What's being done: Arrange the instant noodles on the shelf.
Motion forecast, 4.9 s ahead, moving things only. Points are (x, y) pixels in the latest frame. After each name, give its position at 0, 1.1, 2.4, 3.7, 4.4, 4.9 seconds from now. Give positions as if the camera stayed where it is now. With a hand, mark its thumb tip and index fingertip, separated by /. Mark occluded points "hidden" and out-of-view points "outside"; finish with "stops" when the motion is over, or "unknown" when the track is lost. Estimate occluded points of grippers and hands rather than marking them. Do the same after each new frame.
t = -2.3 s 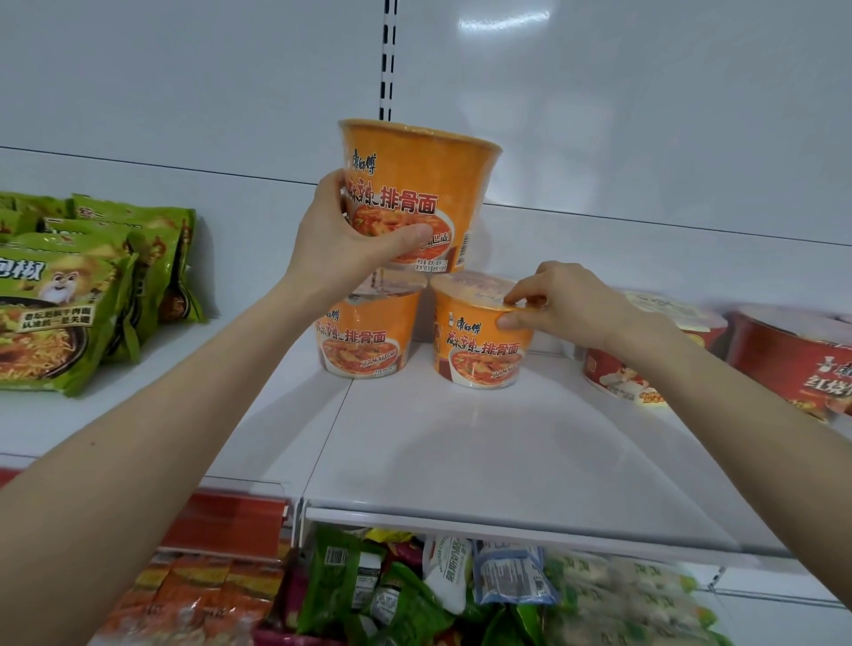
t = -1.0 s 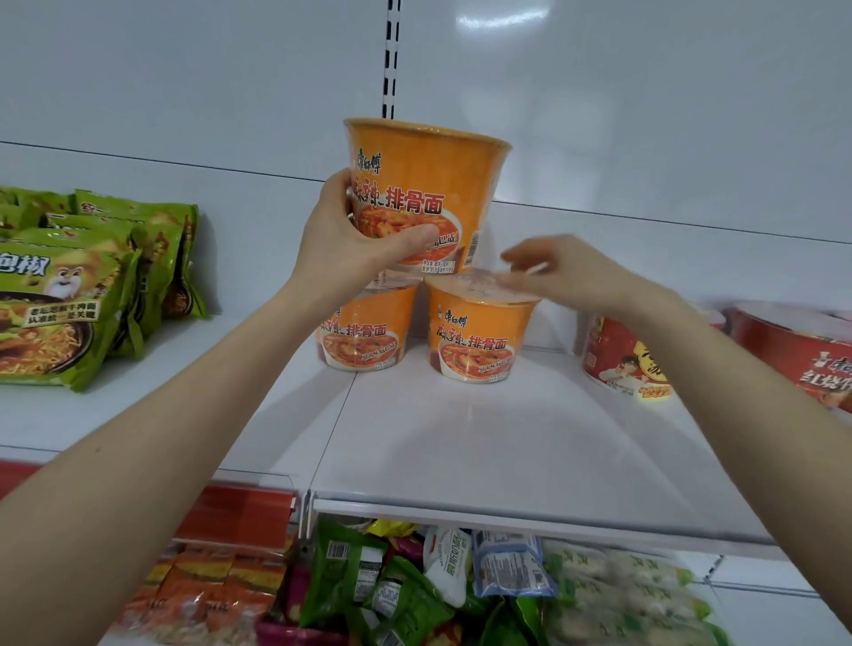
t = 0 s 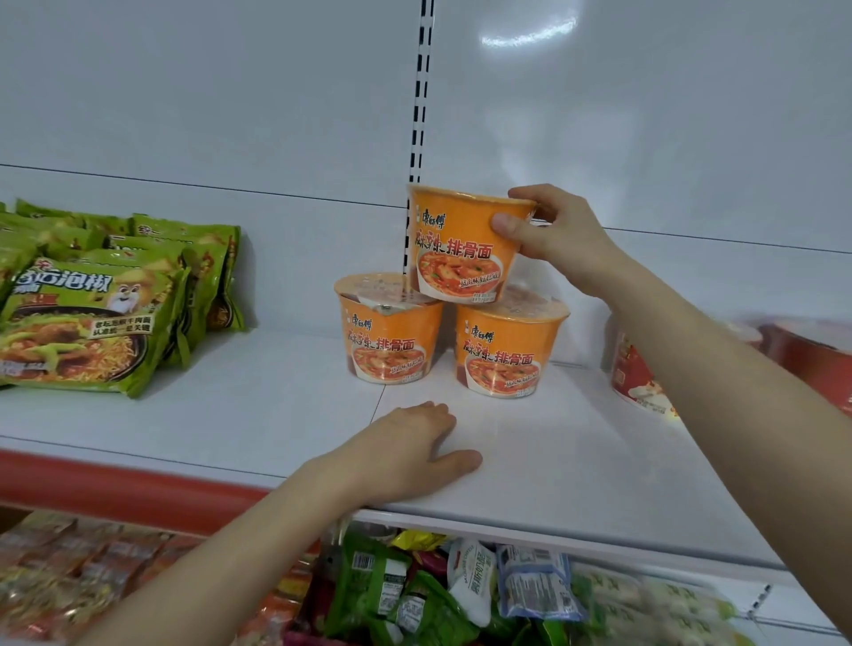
left hand: (477, 453)/(445, 429) (478, 452)/(453, 430) outside outside outside outside
right hand: (493, 215)/(506, 192) (502, 199)/(529, 159) outside outside outside outside

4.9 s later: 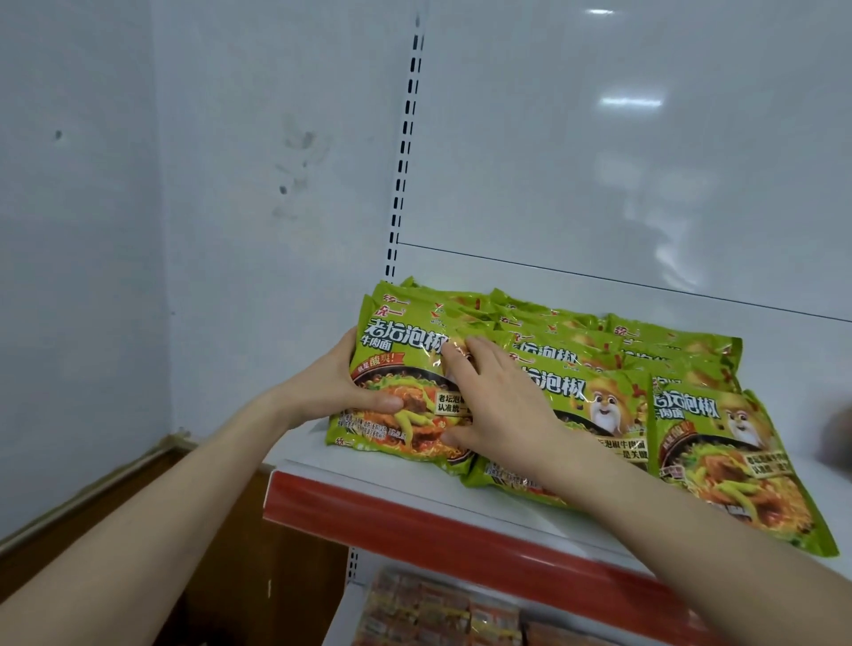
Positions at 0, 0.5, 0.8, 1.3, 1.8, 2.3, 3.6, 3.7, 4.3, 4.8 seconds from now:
green instant noodle packet: (568, 433) (568, 433) (568, 433) (568, 433) (567, 427) (554, 405) (555, 401) (558, 406) (548, 405) (542, 403)
green instant noodle packet: (732, 462) (732, 462) (732, 462) (732, 462) (732, 462) (732, 462) (732, 462) (732, 462) (717, 450) (694, 424)
left hand: (407, 410)/(390, 329) (411, 404)/(391, 324) (411, 412)/(392, 330) (405, 411)/(392, 329) (424, 419)/(426, 349) (498, 449)/(486, 360) (526, 446)/(523, 358) (559, 453)/(555, 372) (682, 502)/(655, 401) (679, 484)/(660, 391)
right hand: (434, 432)/(436, 334) (418, 446)/(430, 330) (420, 450)/(429, 335) (419, 443)/(429, 334) (508, 445)/(513, 347) (541, 462)/(538, 369) (574, 449)/(591, 339) (627, 439)/(626, 353) (710, 508)/(735, 396) (682, 472)/(721, 390)

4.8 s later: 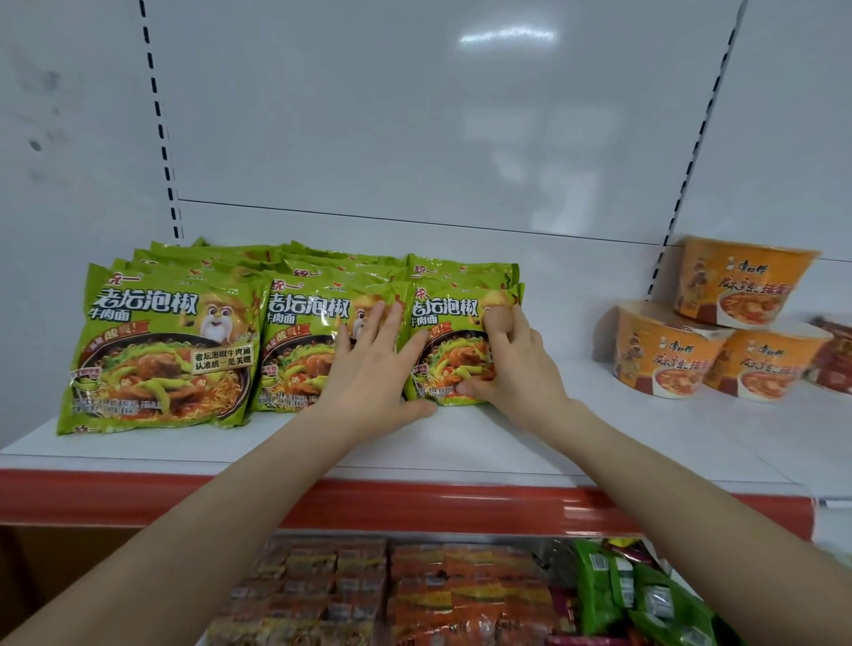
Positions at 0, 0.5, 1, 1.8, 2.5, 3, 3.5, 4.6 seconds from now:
left hand: (439, 397)/(427, 318) (429, 381)/(427, 302) (416, 395)/(427, 309) (380, 394)/(397, 312) (381, 393)/(401, 320) (408, 391)/(435, 330) (344, 398)/(362, 322) (172, 416)/(164, 302)
right hand: (453, 387)/(484, 310) (475, 355)/(515, 289) (474, 361)/(521, 293) (447, 392)/(438, 316) (452, 384)/(437, 326) (453, 314)/(510, 270) (415, 355)/(429, 287) (333, 412)/(303, 355)

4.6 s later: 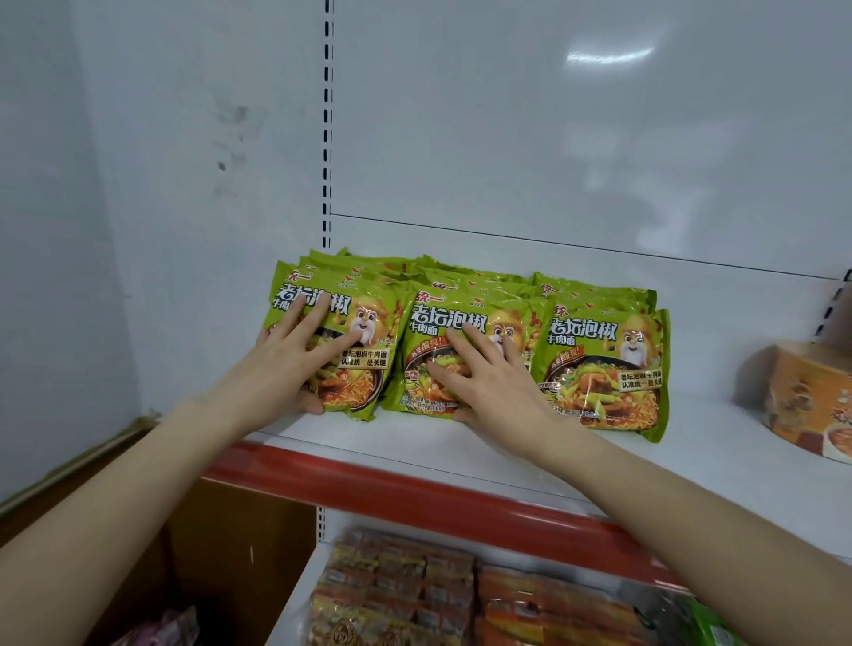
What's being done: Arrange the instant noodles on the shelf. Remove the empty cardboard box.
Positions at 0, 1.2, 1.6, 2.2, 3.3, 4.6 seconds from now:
left hand: (324, 407)/(330, 306) (357, 439)/(334, 443) (318, 522)/(285, 535) outside outside outside
right hand: (459, 424)/(435, 365) (428, 333)/(421, 331) (312, 366)/(306, 366) outside outside outside

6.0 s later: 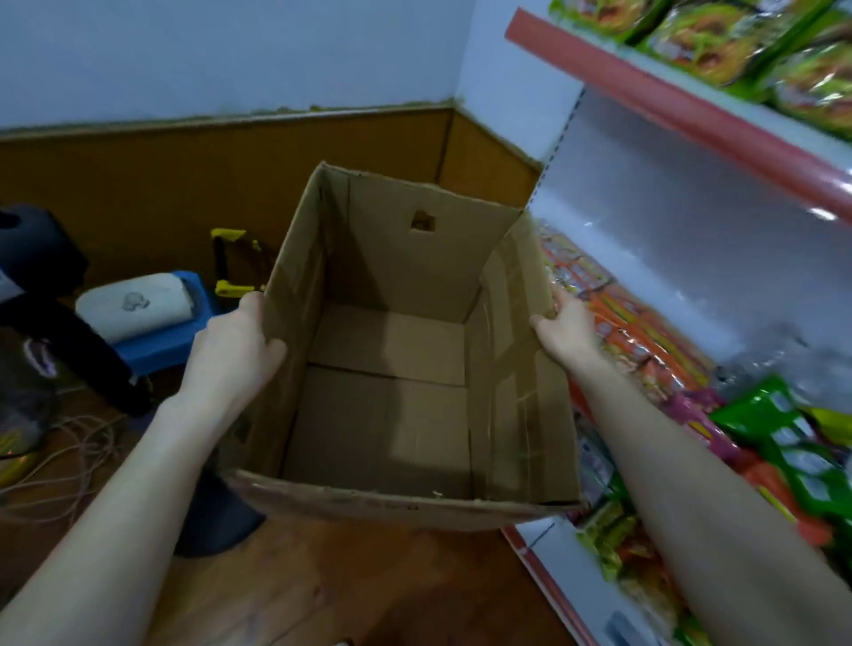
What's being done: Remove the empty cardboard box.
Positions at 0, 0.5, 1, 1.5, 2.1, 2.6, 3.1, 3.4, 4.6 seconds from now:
empty cardboard box: (406, 360) outside outside outside hidden hidden hidden hidden hidden
left hand: (277, 336)/(268, 296) (379, 484)/(379, 423) outside/(647, 582) outside unknown
right hand: (537, 316)/(535, 288) (752, 525)/(749, 477) outside unknown

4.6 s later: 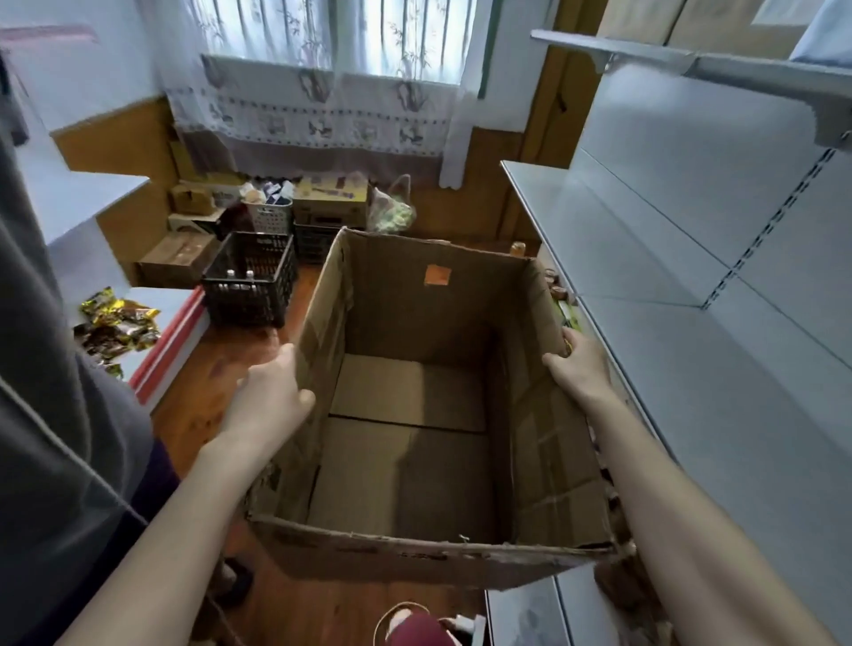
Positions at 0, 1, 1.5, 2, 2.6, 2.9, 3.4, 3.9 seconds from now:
empty cardboard box: (429, 410) (409, 193) (405, 145) (388, 116) (346, 104) (331, 106) (312, 118) (318, 132)
left hand: (304, 385)/(297, 347) (355, 176)/(349, 169) (362, 128)/(358, 122) (353, 103)/(348, 100) (315, 95)/(311, 93) (304, 99)/(299, 97) (293, 115)/(285, 113) (310, 132)/(305, 129)
right hand: (547, 356)/(549, 332) (460, 167)/(459, 163) (446, 128)/(446, 126) (420, 101)/(420, 98) (372, 94)/(373, 90) (351, 96)/(350, 94) (325, 108)/(322, 108) (323, 120)/(320, 121)

